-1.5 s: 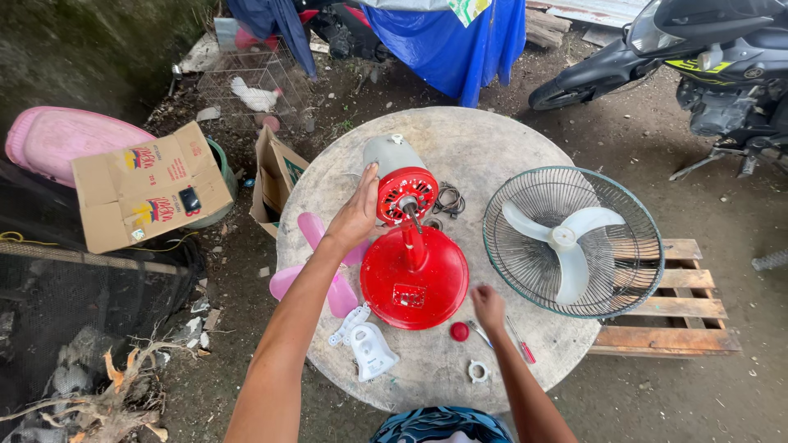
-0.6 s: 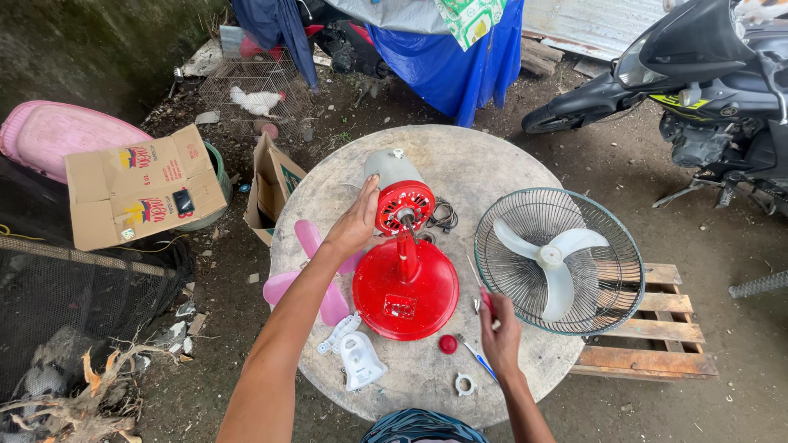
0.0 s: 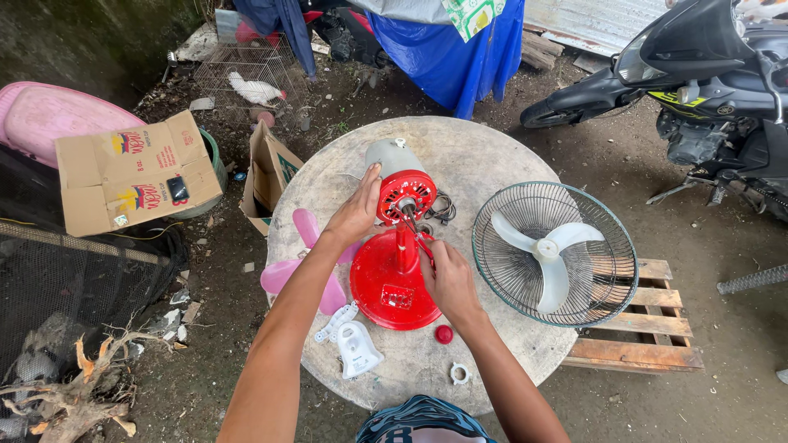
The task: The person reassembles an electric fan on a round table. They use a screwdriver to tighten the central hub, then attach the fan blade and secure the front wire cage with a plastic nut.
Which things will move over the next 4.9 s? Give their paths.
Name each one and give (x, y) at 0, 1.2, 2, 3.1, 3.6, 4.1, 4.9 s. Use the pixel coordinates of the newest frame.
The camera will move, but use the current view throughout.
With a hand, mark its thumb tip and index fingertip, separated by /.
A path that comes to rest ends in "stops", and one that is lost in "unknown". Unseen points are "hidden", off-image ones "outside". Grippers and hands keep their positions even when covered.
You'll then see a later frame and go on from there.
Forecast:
red-handled screwdriver: (422, 242) (495, 212) (501, 240) (562, 240) (569, 233) (570, 227) (571, 236)
left hand: (387, 230)/(378, 176) (440, 207)/(440, 155) (447, 228)/(447, 179) (491, 219)/(501, 179) (500, 224)/(503, 175) (509, 215)/(511, 168) (517, 222)/(521, 182)
right hand: (424, 255)/(431, 250) (499, 227)/(504, 217) (504, 251)/(511, 244) (566, 250)/(572, 242) (572, 240)/(580, 238) (571, 234)/(581, 234) (580, 246)/(583, 246)

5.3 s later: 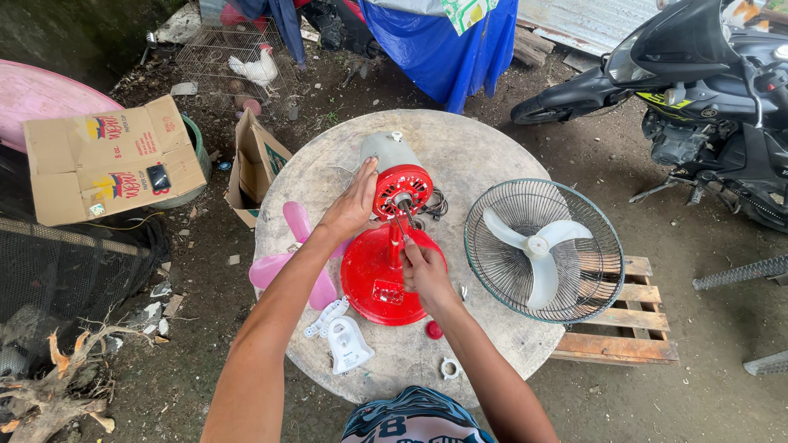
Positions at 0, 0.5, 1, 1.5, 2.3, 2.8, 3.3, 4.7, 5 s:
red-handled screwdriver: (405, 239) (435, 252) (405, 273) (400, 281) (374, 277) (359, 298) (349, 320) (337, 268) (331, 247)
left hand: (370, 204)/(373, 170) (393, 233)/(388, 185) (381, 247)/(373, 189) (376, 256)/(367, 200) (348, 193)/(332, 167) (360, 206)/(326, 167) (353, 206)/(316, 169) (346, 145)/(308, 111) (338, 133)/(303, 102)
right hand: (408, 240)/(400, 259) (439, 266)/(445, 261) (415, 272)/(404, 291) (408, 287)/(397, 296) (373, 290)/(386, 291) (364, 303)/(361, 323) (342, 333)/(354, 328) (338, 279)/(337, 287) (340, 246)/(322, 263)

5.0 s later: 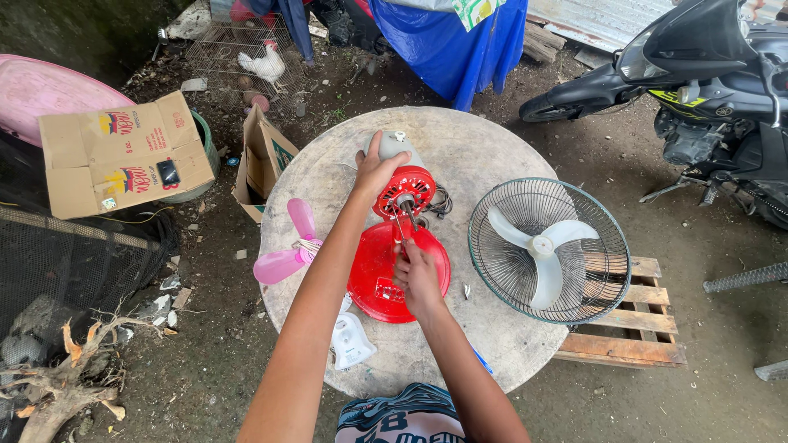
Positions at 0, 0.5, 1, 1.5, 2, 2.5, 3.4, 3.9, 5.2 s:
red-handled screwdriver: (403, 241) (391, 217) (382, 206) (374, 194) (372, 188) (373, 191) (378, 184) stops
left hand: (408, 157)/(376, 130) (395, 138)/(366, 115) (388, 127)/(360, 104) (381, 118)/(355, 97) (378, 113)/(352, 92) (376, 114)/(352, 94) (383, 116)/(359, 96) (379, 111)/(356, 92) (376, 119)/(356, 103)
right hand: (408, 240)/(396, 253) (390, 218)/(387, 228) (383, 207)/(384, 213) (372, 198)/(374, 202) (371, 192)/(375, 196) (379, 186)/(368, 196) (377, 184)/(373, 191) (375, 179)/(371, 185) (373, 183)/(379, 188)

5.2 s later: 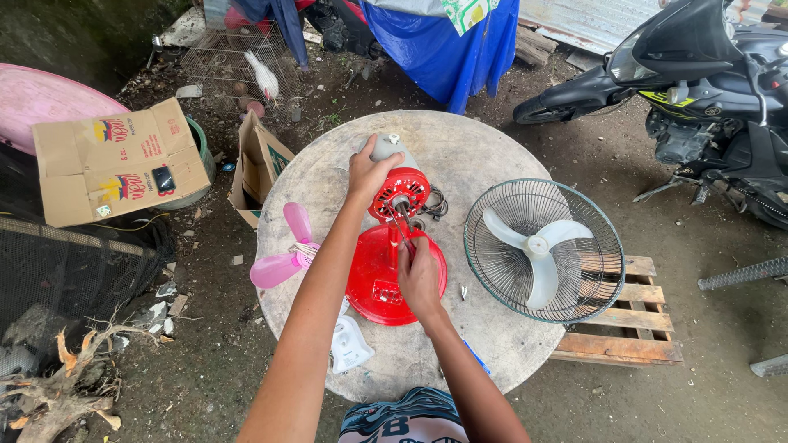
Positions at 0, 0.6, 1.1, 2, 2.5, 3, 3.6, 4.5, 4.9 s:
red-handled screwdriver: (405, 240) (418, 252) (420, 247) (472, 285) (482, 288) (475, 301) (489, 303) (495, 302) (485, 300)
left hand: (402, 158)/(373, 135) (415, 169)/(385, 144) (420, 169)/(392, 144) (469, 206)/(432, 179) (482, 221)/(445, 194) (475, 227)/(441, 200) (486, 221)/(450, 192) (491, 216)/(453, 187) (493, 218)/(453, 188)
right hand: (401, 245)/(408, 249) (414, 254)/(418, 258) (419, 247)/(418, 258) (473, 282)/(469, 290) (485, 293)/(480, 299) (470, 305)/(473, 304) (493, 299)/(486, 312) (498, 298)/(493, 305) (483, 305)/(480, 314)

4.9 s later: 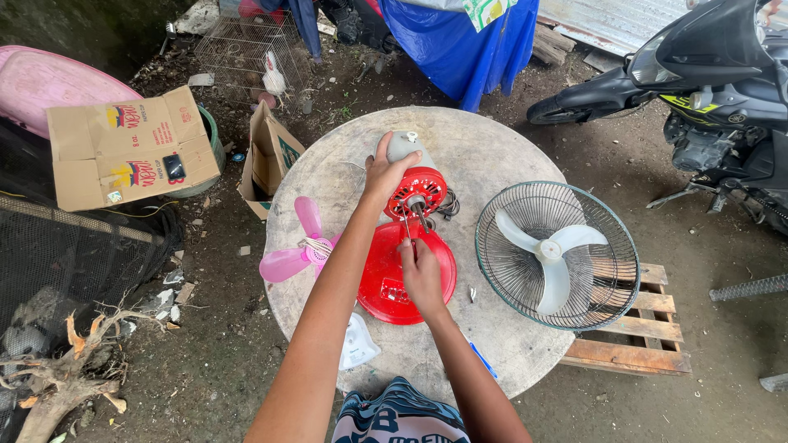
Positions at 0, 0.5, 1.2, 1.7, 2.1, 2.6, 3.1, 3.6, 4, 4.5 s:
red-handled screwdriver: (409, 239) (406, 239) (411, 237) (413, 236) (407, 240) (406, 243) (401, 245) (385, 262) (430, 385) (337, 358)
blue and white toothbrush: (479, 356) (479, 356) (479, 356) (479, 356) (479, 356) (479, 356) (479, 356) (479, 356) (479, 356) (393, 358)
left hand: (418, 157)/(387, 130) (418, 155)/(387, 129) (419, 151)/(387, 123) (419, 155)/(388, 127) (418, 156)/(387, 128) (415, 158)/(384, 129) (412, 161)/(379, 131) (397, 160)/(365, 129) (380, 141)/(352, 111) (334, 187)/(314, 158)
right hand: (406, 243)/(405, 253) (404, 244)/(409, 244) (411, 245)/(415, 233) (414, 246)/(416, 236) (406, 246)/(409, 242) (407, 246)/(396, 252) (400, 247)/(398, 255) (387, 271)/(382, 282) (418, 386)/(423, 380) (403, 363)/(408, 351)

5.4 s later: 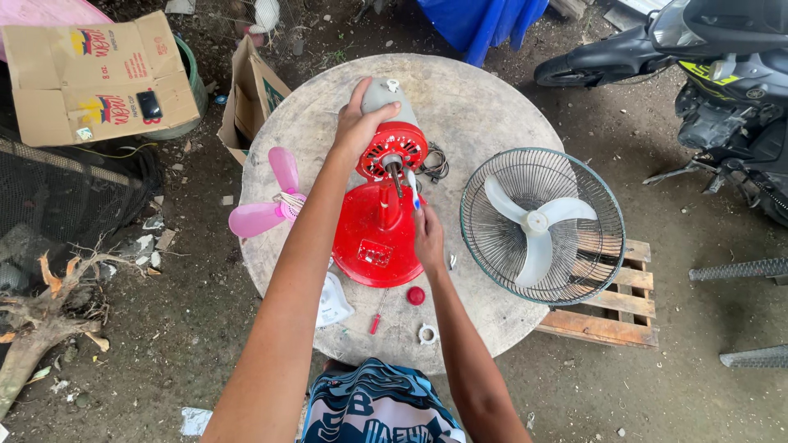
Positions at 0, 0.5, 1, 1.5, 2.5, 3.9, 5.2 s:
blue and white toothbrush: (415, 196) (399, 208) (387, 157) (404, 152) (410, 123) (443, 133) (443, 122)
left hand: (398, 106)/(367, 74) (401, 96)/(370, 62) (398, 95)/(367, 61) (406, 88)/(374, 54) (407, 70)/(374, 36) stops
right hand: (419, 204)/(414, 213) (397, 223)/(396, 225) (388, 186)/(382, 192) (404, 184)/(406, 193) (410, 171)/(408, 182) (416, 186)/(412, 206) (419, 165)/(413, 187)

